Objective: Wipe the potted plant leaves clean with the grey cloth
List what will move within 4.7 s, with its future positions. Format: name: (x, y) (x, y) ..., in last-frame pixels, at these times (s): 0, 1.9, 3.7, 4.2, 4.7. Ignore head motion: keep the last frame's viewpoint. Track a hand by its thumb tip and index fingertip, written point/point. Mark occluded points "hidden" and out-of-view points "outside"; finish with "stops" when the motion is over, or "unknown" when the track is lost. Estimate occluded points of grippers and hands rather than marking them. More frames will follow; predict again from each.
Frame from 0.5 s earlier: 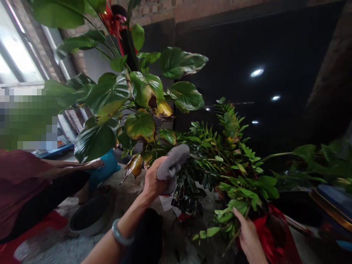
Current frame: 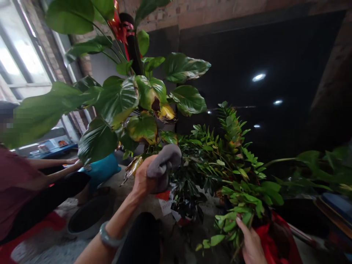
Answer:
grey cloth with yellow underside: (164, 164) (190, 213) (223, 169) (247, 169) (205, 178)
left hand: (158, 170)/(162, 160) (186, 201)/(194, 190) (219, 175)/(224, 161) (235, 174)/(246, 162) (194, 174)/(205, 168)
right hand: (236, 217)/(236, 214) (233, 217)/(231, 214) (235, 235)/(233, 230) (239, 237)/(235, 230) (237, 234)/(233, 229)

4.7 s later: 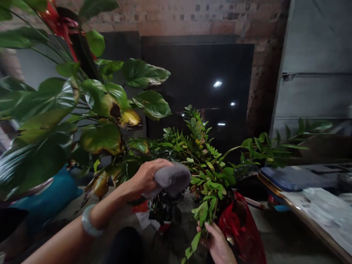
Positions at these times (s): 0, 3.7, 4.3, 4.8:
grey cloth with yellow underside: (173, 179) (160, 186) (162, 171) (139, 186)
left hand: (163, 178)/(173, 169) (131, 207)/(134, 208) (143, 195)/(146, 192) unknown
right hand: (205, 222)/(203, 219) (151, 190)/(168, 180) (151, 184)/(165, 176) (142, 186)/(155, 180)

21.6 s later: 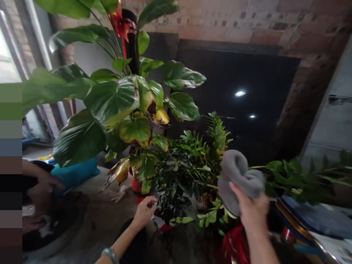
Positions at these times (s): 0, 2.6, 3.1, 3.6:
grey cloth with yellow underside: (238, 180) (173, 178) (166, 195) (182, 220)
left hand: (156, 206)/(157, 202) (155, 190)/(161, 194) (156, 191)/(162, 193) (158, 193)/(162, 198)
right hand: (219, 182)/(229, 179) (179, 182)/(190, 171) (177, 193)/(185, 184) (192, 205)/(188, 210)

